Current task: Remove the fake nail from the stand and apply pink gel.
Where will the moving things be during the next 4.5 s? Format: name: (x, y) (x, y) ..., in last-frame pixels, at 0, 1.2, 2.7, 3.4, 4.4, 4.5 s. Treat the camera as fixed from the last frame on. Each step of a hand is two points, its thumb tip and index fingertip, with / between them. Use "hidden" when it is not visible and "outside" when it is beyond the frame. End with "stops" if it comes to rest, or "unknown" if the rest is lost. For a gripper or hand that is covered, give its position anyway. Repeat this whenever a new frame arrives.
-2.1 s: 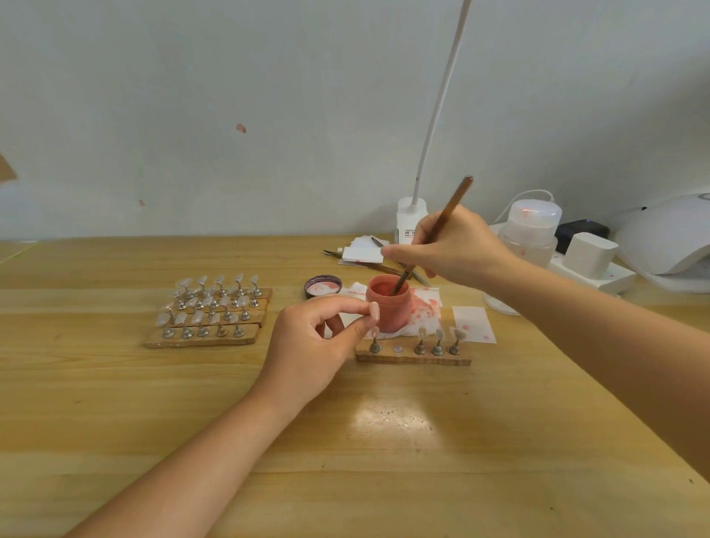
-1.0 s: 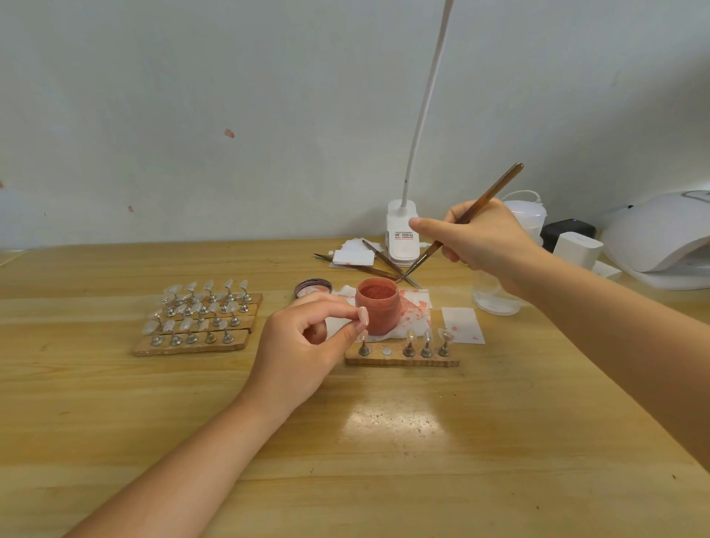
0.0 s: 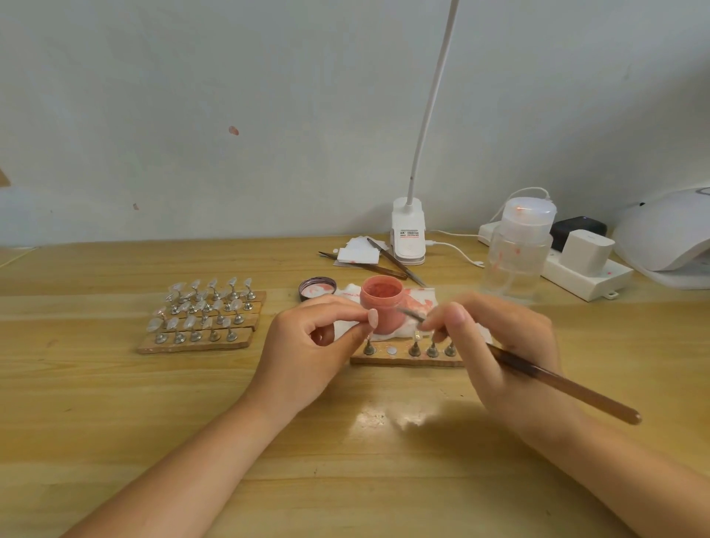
brown-handled nail brush: (518, 365) (493, 392) (487, 387) (502, 392) (514, 373) (511, 369)
right hand: (447, 298)/(416, 321) (434, 322)/(408, 348) (430, 319)/(402, 340) (430, 322)/(408, 356) (460, 307)/(422, 345) (463, 306)/(423, 337)

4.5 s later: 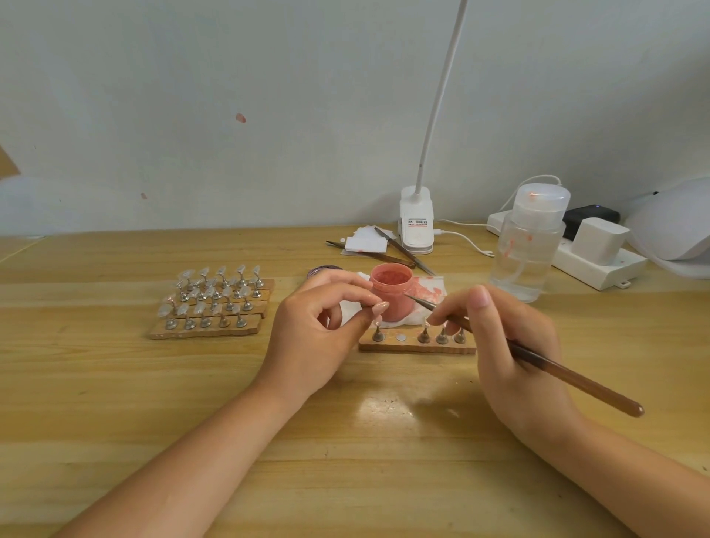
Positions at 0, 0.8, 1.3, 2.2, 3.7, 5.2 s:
brown-handled nail brush: (524, 353) (509, 369) (509, 364) (517, 363) (505, 366) (515, 359)
right hand: (476, 289)/(434, 321) (448, 300)/(412, 341) (450, 301)/(415, 346) (455, 302)/(419, 350) (448, 297)/(414, 335) (454, 303)/(416, 350)

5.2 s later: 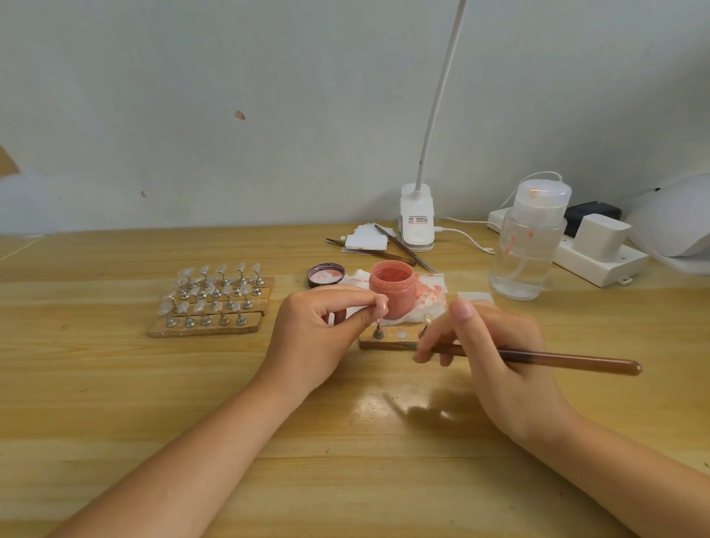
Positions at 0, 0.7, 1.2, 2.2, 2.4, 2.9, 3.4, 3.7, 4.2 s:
brown-handled nail brush: (516, 356) (454, 332) (454, 336) (467, 329) (461, 332) (454, 339) (473, 331) (469, 334) (462, 343)
fake nail on metal holder: (380, 307) (391, 315) (397, 320) (411, 310) (408, 317) (402, 328) (397, 325) stops
left hand: (388, 305)/(393, 291) (396, 327)/(406, 314) (395, 329)/(408, 319) (418, 349)/(379, 298) (405, 352)/(384, 302) (401, 349)/(388, 308) (393, 349)/(385, 309) (394, 348)/(384, 311) (413, 345)/(391, 292)
right hand: (455, 300)/(417, 347) (387, 340)/(395, 301) (383, 337)/(397, 308) (401, 319)/(417, 303) (399, 325)/(412, 311) (394, 329)/(405, 316) (412, 334)/(425, 310) (412, 330)/(422, 313) (407, 336)/(411, 316)

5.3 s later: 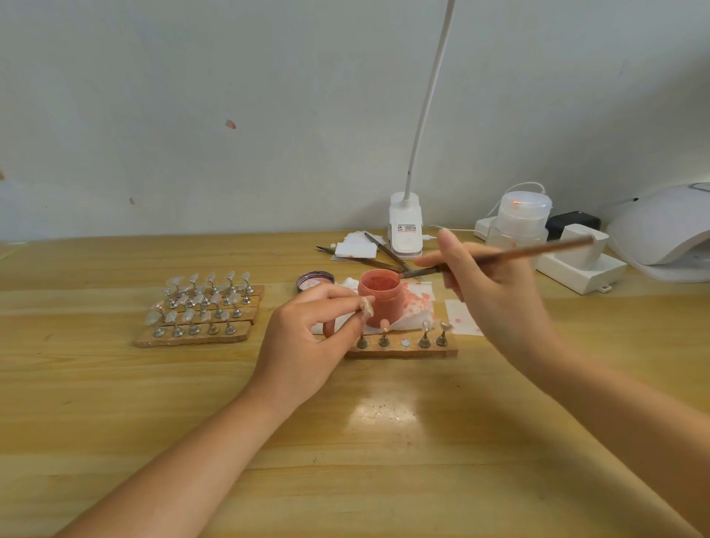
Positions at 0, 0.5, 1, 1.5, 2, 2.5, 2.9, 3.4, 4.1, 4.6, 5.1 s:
brown-handled nail brush: (494, 257) (408, 233) (449, 234) (475, 228) (502, 310) (479, 366) (488, 374) (485, 370) (474, 362) (477, 368) (490, 374)
right hand: (438, 230)/(412, 255) (358, 246)/(393, 260) (409, 222)/(427, 247) (434, 218)/(448, 236) (439, 274)/(429, 281) (441, 302)/(400, 333) (439, 306)/(403, 345) (434, 306)/(399, 341) (428, 304)/(394, 323) (431, 302)/(398, 330) (435, 302)/(400, 338)

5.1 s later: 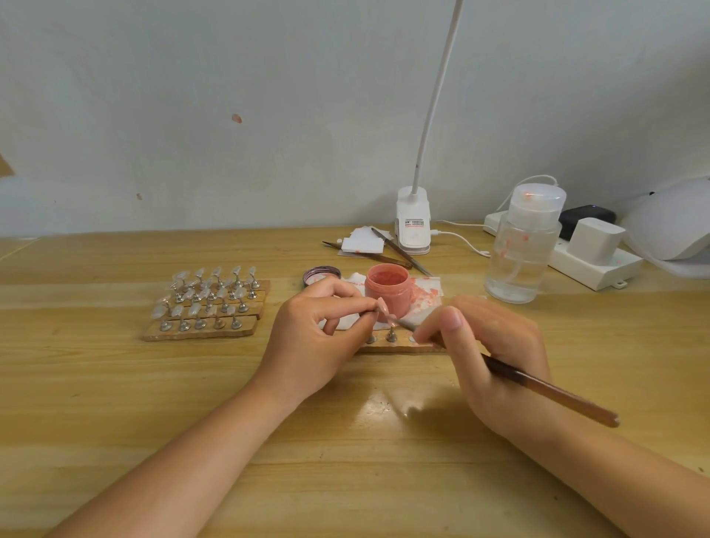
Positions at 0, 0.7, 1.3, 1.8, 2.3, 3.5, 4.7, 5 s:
left hand: (373, 313)/(390, 296) (381, 311)/(393, 295) (382, 309)/(395, 301) (378, 303)/(380, 299) (375, 309)/(381, 302) (377, 309)/(380, 301) (379, 314)/(380, 310) (376, 315)/(380, 310)
right hand: (446, 295)/(409, 332) (437, 296)/(403, 332) (454, 298)/(415, 345) (455, 287)/(412, 315) (445, 297)/(406, 341) (454, 293)/(412, 326) (451, 296)/(409, 336) (454, 297)/(413, 343)

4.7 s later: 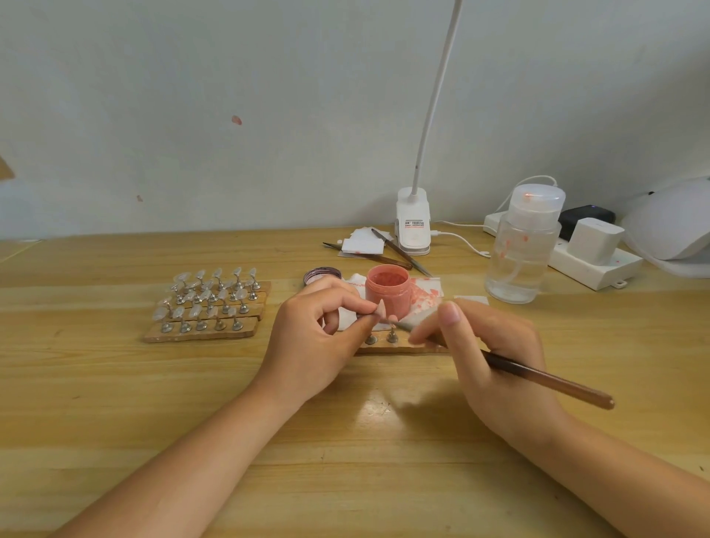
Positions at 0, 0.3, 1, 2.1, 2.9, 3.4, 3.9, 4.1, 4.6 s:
brown-handled nail brush: (500, 363) (509, 364) (493, 355) (519, 355) (494, 352) (511, 363) (503, 363) (486, 359) (498, 362)
left hand: (381, 315)/(381, 311) (377, 316)/(382, 311) (379, 313)/(380, 310) (384, 309)/(384, 303) (386, 309)/(393, 299) (375, 313)/(390, 294) (378, 311)/(392, 297) (379, 312)/(392, 292) (378, 314)/(388, 294)
right hand: (453, 297)/(411, 337) (456, 298)/(414, 343) (452, 291)/(411, 326) (469, 289)/(425, 329) (444, 292)/(409, 328) (463, 296)/(417, 339) (449, 298)/(411, 336) (443, 295)/(408, 324) (453, 294)/(414, 331)

